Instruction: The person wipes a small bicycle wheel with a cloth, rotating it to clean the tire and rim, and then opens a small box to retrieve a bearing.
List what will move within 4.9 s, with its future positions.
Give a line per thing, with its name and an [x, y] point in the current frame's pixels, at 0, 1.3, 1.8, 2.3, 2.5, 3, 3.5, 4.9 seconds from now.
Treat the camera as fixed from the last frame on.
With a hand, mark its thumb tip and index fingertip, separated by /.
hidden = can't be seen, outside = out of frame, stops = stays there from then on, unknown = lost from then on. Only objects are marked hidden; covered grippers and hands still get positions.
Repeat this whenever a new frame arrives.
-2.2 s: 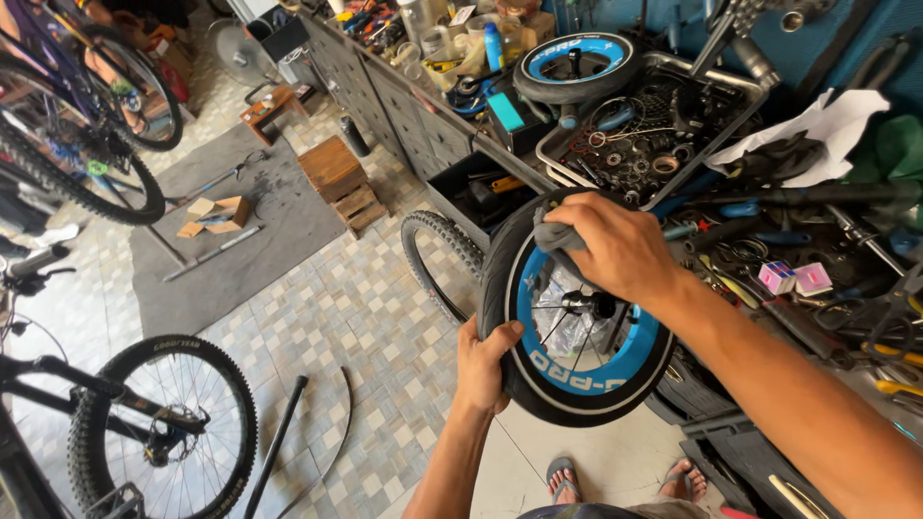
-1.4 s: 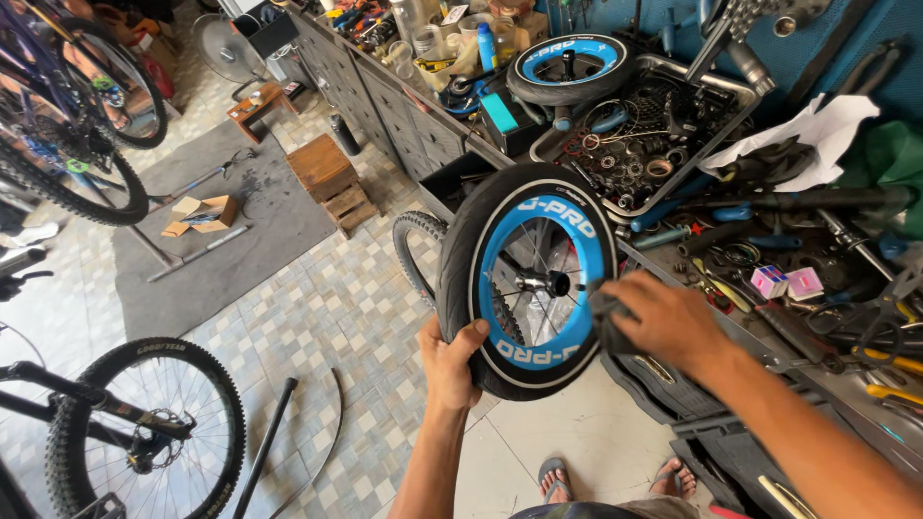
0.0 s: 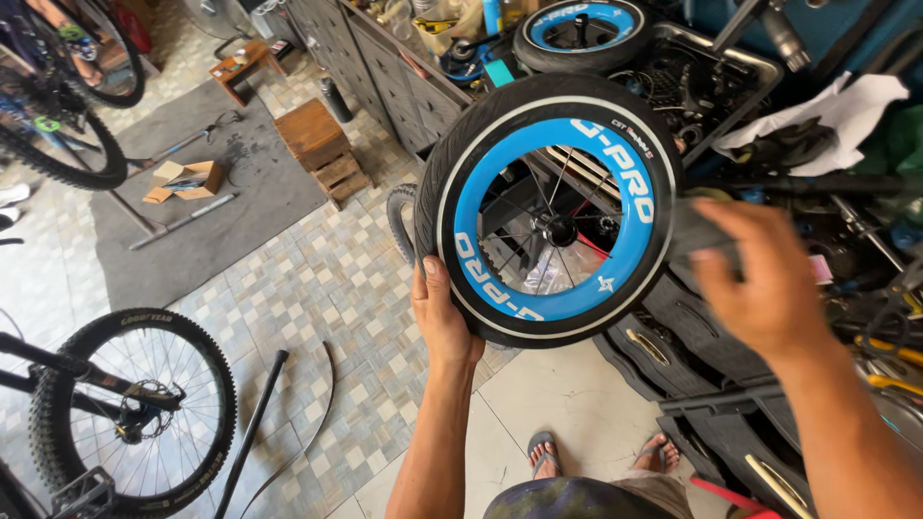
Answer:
small bicycle wheel with blue rim: [548, 216] [561, 227] [577, 240] [587, 258] [597, 269] [596, 272] [592, 280] [626, 250]
dark gray cloth: [701, 235] [577, 312] [520, 209] [504, 274] [518, 233] [528, 235] [542, 234] [658, 363]
left hand: [428, 259]/[447, 232] [453, 268]/[455, 244] [463, 273]/[456, 255] [476, 268]/[492, 253] [484, 272]/[493, 256] [479, 270]/[498, 255] [499, 272]/[507, 269] [538, 268]/[535, 259]
right hand: [703, 252]/[711, 212] [565, 342]/[548, 317] [537, 228]/[515, 215] [522, 293]/[508, 273] [539, 246]/[535, 227] [549, 244]/[536, 232] [567, 247]/[548, 242] [653, 362]/[660, 329]

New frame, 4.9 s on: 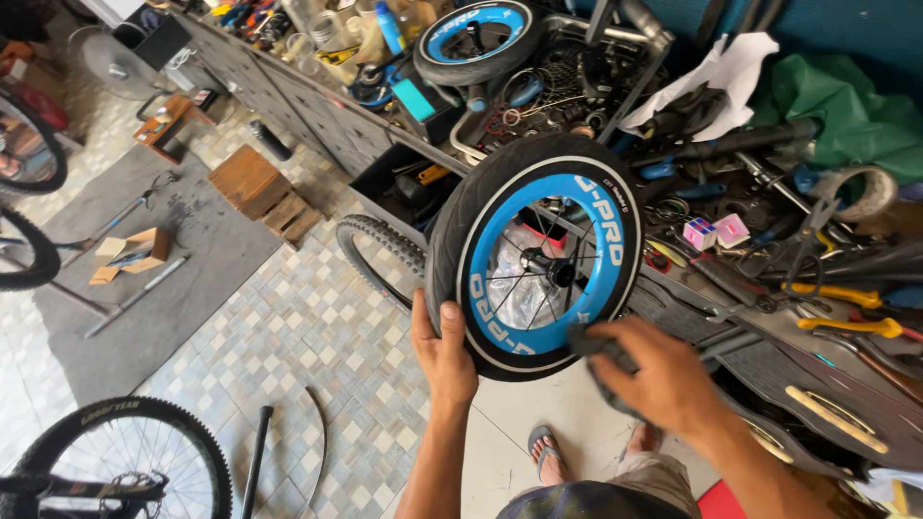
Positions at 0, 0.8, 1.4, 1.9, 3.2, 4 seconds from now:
small bicycle wheel with blue rim: [537, 259] [576, 252] [578, 231] [580, 205] [613, 188] [620, 184]
dark gray cloth: [603, 355] [621, 371] [770, 109] [666, 137] stops
left hand: [453, 300]/[455, 286] [527, 302]/[496, 289] [543, 256]/[521, 261] [557, 230]/[530, 233] [600, 196]/[560, 200] [613, 195]/[569, 195]
right hand: [589, 362]/[589, 328] [634, 302]/[622, 294] [824, 86]/[848, 51] [824, 136]/[854, 106] [875, 220]/[863, 179] [667, 265]/[626, 232]

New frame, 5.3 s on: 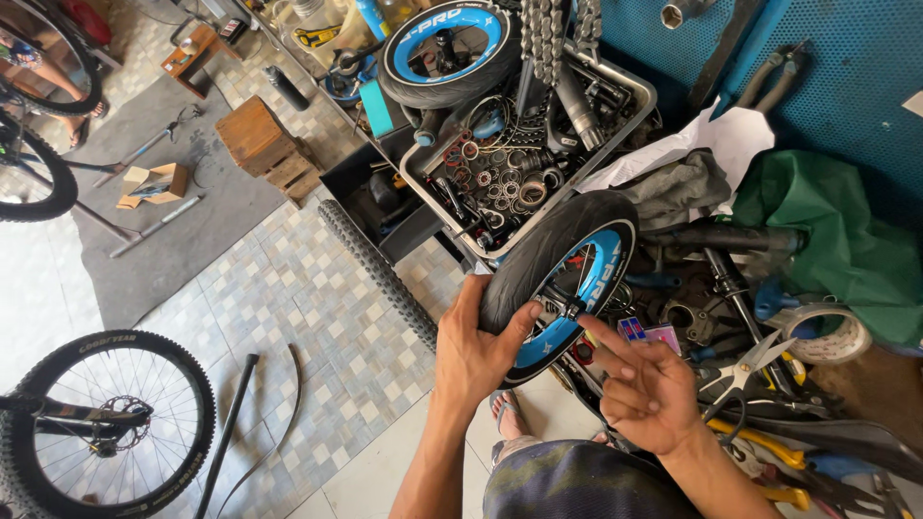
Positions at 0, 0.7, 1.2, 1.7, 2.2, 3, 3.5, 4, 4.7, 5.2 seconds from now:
small bicycle wheel with blue rim: [560, 288] [553, 285] [556, 281] [557, 280] [560, 277] [552, 285] [532, 274] [467, 238] [356, 250] [360, 248]
left hand: [539, 305]/[499, 288] [533, 305]/[497, 281] [544, 304]/[505, 271] [542, 305]/[505, 269] [542, 308]/[506, 277] [539, 344]/[505, 287] [534, 340]/[572, 366] [394, 364]/[400, 305] [349, 351]/[322, 328] [367, 350]/[333, 329]
right hand: [642, 347]/[581, 322] [623, 345]/[587, 307] [638, 317]/[615, 282] [635, 339]/[615, 300] [657, 309]/[608, 293] [664, 238]/[684, 226] unknown

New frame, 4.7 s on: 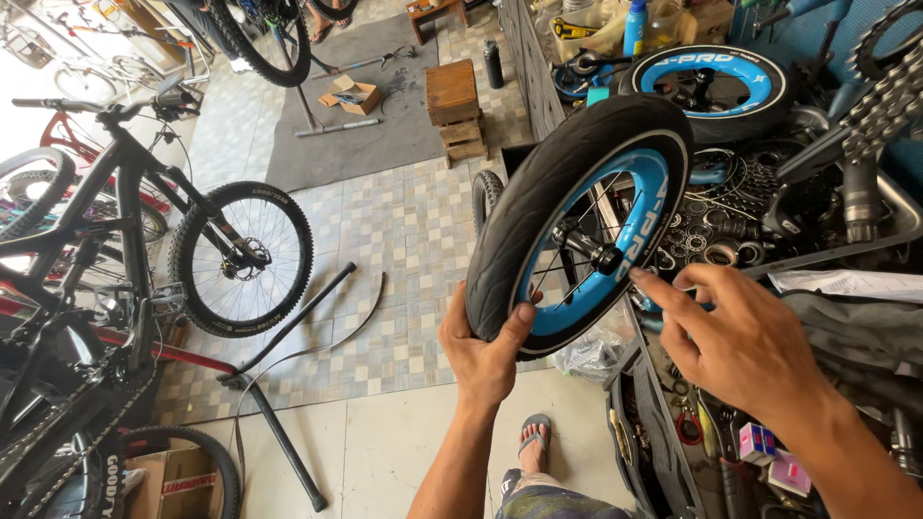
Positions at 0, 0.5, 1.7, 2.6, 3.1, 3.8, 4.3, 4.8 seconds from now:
small bicycle wheel with blue rim: [583, 228] [591, 228] [600, 221] [589, 208] [605, 221] [609, 226] [588, 233] [597, 240]
left hand: [529, 305]/[505, 274] [547, 313]/[519, 280] [557, 315]/[522, 277] [554, 306]/[516, 267] [567, 313]/[529, 271] [566, 321]/[528, 277] [536, 262]/[520, 251] [552, 263]/[530, 251]
right hand: [671, 320]/[639, 274] [644, 334]/[616, 267] [692, 316]/[625, 275] [626, 355]/[617, 269] [631, 344]/[631, 267] [738, 304]/[628, 266] [684, 305]/[644, 255] [698, 290]/[630, 258]

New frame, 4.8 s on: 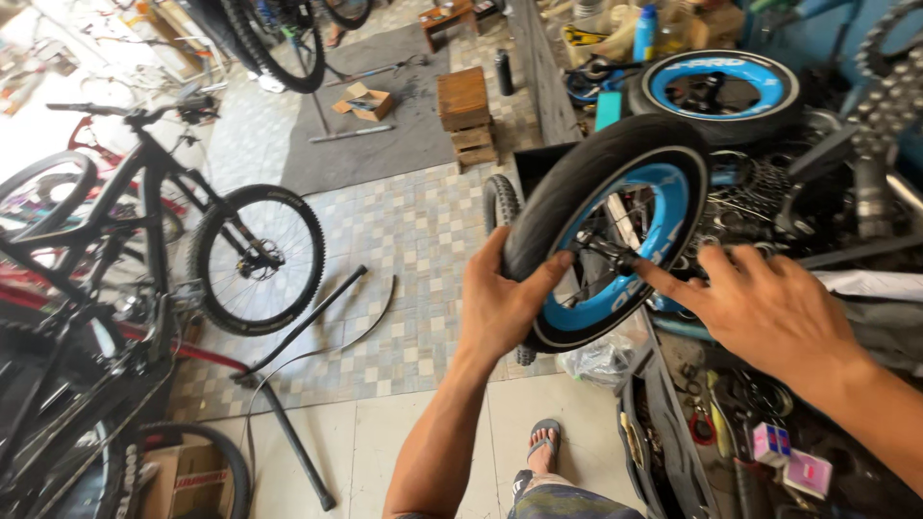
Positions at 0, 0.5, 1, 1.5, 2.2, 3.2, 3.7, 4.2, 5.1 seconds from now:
small bicycle wheel with blue rim: [609, 235] [631, 211] [625, 211] [635, 204] [667, 223] [741, 306] [718, 332] [727, 307] [758, 324]
left hand: [565, 258]/[542, 247] [592, 298]/[554, 260] [576, 290]/[544, 262] [600, 298]/[558, 257] [604, 291]/[574, 262] [667, 309]/[652, 298] [644, 304]/[638, 297] [643, 263]/[645, 270] [691, 269]/[662, 272]
right hand: [709, 287]/[641, 255] [767, 288]/[658, 253] [649, 336]/[650, 264] [659, 331]/[665, 254] [676, 352]/[683, 276] [852, 460]/[906, 426] outside outside outside

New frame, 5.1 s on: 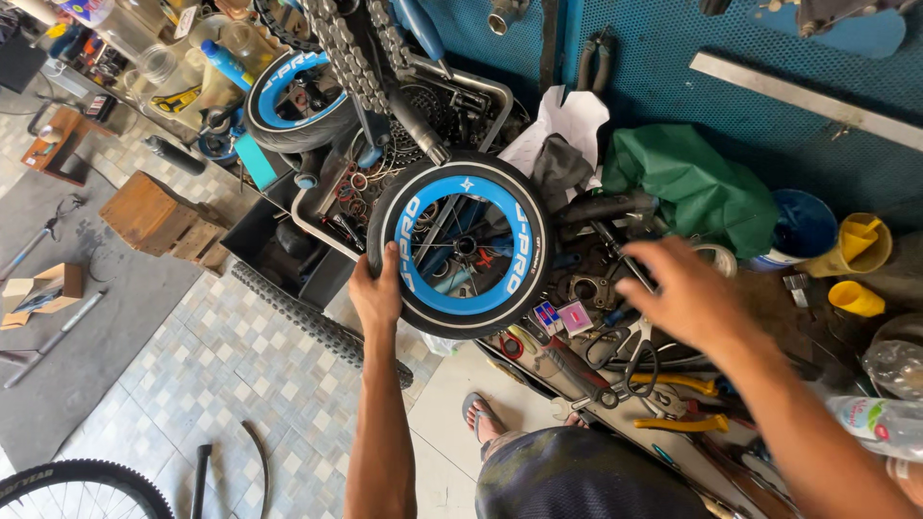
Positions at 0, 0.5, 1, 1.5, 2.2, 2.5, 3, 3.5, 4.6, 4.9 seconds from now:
small pink bearing box: [574, 317] [586, 300] [579, 290] [571, 276] [556, 282] [565, 284] [560, 274] [547, 284] [497, 294] [495, 295]
left hand: [392, 245]/[386, 258] [411, 266]/[372, 259] [560, 284]/[571, 274] [556, 280]/[549, 274] [554, 288]/[536, 279] [553, 287]/[541, 264] [554, 290]/[539, 260] [560, 294]/[539, 276] [491, 296]/[481, 276] [490, 297]/[480, 278]
right hand: [631, 291]/[640, 252] [583, 323]/[585, 284] [573, 321]/[584, 260] [567, 308]/[573, 251] [565, 311]/[562, 259] [568, 308]/[582, 269] [579, 294]/[590, 267] [572, 292]/[581, 282] [602, 330]/[604, 324] [602, 328]/[608, 327]

